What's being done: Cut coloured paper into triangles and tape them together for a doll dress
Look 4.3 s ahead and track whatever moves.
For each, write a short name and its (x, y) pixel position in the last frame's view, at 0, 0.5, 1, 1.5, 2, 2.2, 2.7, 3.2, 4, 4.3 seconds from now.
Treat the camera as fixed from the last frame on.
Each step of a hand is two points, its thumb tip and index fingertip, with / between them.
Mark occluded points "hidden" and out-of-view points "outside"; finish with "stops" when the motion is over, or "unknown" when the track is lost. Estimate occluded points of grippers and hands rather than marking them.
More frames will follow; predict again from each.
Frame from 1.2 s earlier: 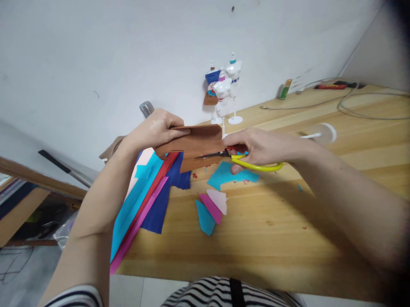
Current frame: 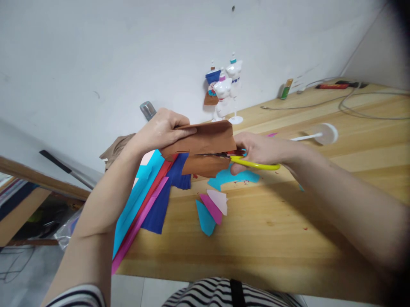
yellow and red handled scissors: (236, 159) (236, 158) (235, 159) (236, 161) (236, 162) (234, 159) (234, 150) (256, 162) (301, 184) (301, 184)
large brown paper sheet: (201, 140) (200, 140) (201, 141) (196, 141) (159, 155) (161, 168) (148, 178) stops
small brown paper piece: hidden hidden hidden (207, 166) (208, 167) (207, 164) (205, 162) (204, 159) (200, 157) (202, 163)
left hand: (196, 130)/(178, 140) (196, 131)/(179, 141) (197, 135)/(181, 142) (192, 131)/(176, 143) (151, 153)/(149, 158) (167, 171)/(164, 159) (205, 163)/(204, 164) (206, 161)/(199, 162) (209, 164)/(197, 170) (212, 167)/(200, 176)
right hand: (227, 178)/(209, 168) (229, 178)/(212, 169) (229, 179)/(226, 171) (224, 178)/(227, 169) (225, 178)/(228, 171) (225, 175)/(226, 169) (228, 166)/(227, 156) unknown

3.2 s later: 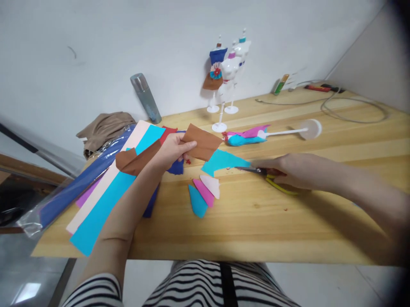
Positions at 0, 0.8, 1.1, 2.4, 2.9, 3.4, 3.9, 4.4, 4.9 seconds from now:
yellow and red handled scissors: (260, 145) (299, 169) stops
small brown paper piece: (202, 142) (200, 140) (202, 146) (201, 148) (201, 141) (201, 142) (198, 140) (197, 141) (193, 138)
left hand: (204, 144)/(196, 146) (210, 147)/(195, 154) (213, 150)/(197, 160) (208, 143)/(195, 152) (207, 149)/(193, 152) (200, 146)/(188, 151) (201, 140)/(187, 152) (196, 142)/(186, 150) (200, 137)/(204, 141)

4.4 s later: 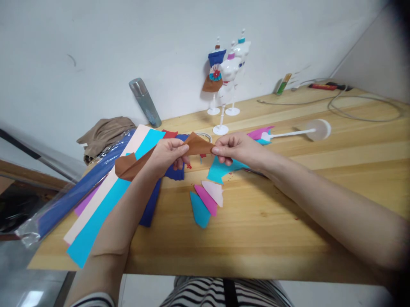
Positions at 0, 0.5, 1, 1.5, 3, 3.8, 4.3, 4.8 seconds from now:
small brown paper piece: (197, 145) (192, 142) (198, 150) (206, 159) (225, 178) (219, 174) (213, 165) (208, 164)
left hand: (196, 146)/(185, 155) (199, 141)/(204, 144) (202, 146)/(206, 145) (208, 155)/(213, 153) (216, 163)/(207, 171) (218, 165)/(204, 171) (213, 155)/(201, 164) (208, 147)/(209, 158)
right hand: (203, 153)/(218, 158) (196, 154)/(209, 163) (241, 157)/(244, 160) (217, 164)/(196, 162) (218, 169)/(222, 169) (214, 166)/(220, 166) (210, 164)/(219, 164) (211, 155)/(209, 158)

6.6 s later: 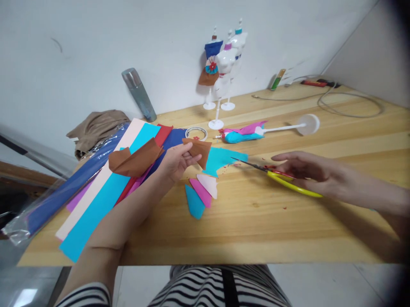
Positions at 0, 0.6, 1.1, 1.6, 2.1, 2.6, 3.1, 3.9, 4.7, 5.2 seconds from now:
yellow and red handled scissors: hidden (234, 151) (236, 157) (231, 161) (232, 162) (231, 163) stops
small brown paper piece: (199, 153) (193, 144) (193, 142) (196, 145) (197, 147) (199, 148) (201, 151) (200, 150) (204, 154) (203, 152)
left hand: (195, 143)/(193, 145) (190, 135)/(183, 143) (191, 139)/(190, 138) (191, 135)/(193, 136) (197, 150)/(198, 142) (199, 151)/(200, 144) (201, 153)/(202, 145) (202, 152)/(201, 147) (208, 154)/(208, 150) (206, 151)/(206, 148)

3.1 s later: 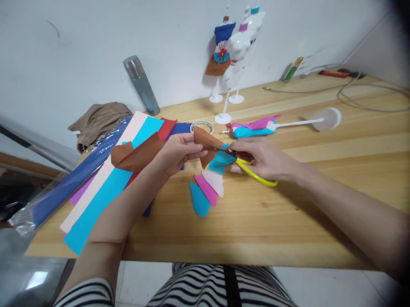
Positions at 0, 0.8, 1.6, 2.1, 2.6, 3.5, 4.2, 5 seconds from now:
yellow and red handled scissors: (241, 160) (241, 159) (239, 160) (240, 159) (248, 156) (240, 161) stops
left hand: (208, 148)/(209, 140) (209, 147)/(208, 142) (216, 150)/(216, 145) (214, 147)/(213, 143) (209, 143)/(207, 140) (213, 149)/(215, 144) stops

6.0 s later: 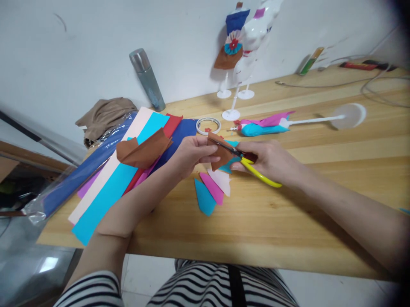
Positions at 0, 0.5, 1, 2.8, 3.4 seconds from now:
small brown paper piece: (221, 152) (220, 151) (221, 152) (212, 145) (212, 146)
left hand: (226, 150)/(225, 146) (224, 150)/(224, 147) (225, 148)/(223, 147) (211, 137)/(208, 141) (214, 139)/(212, 139)

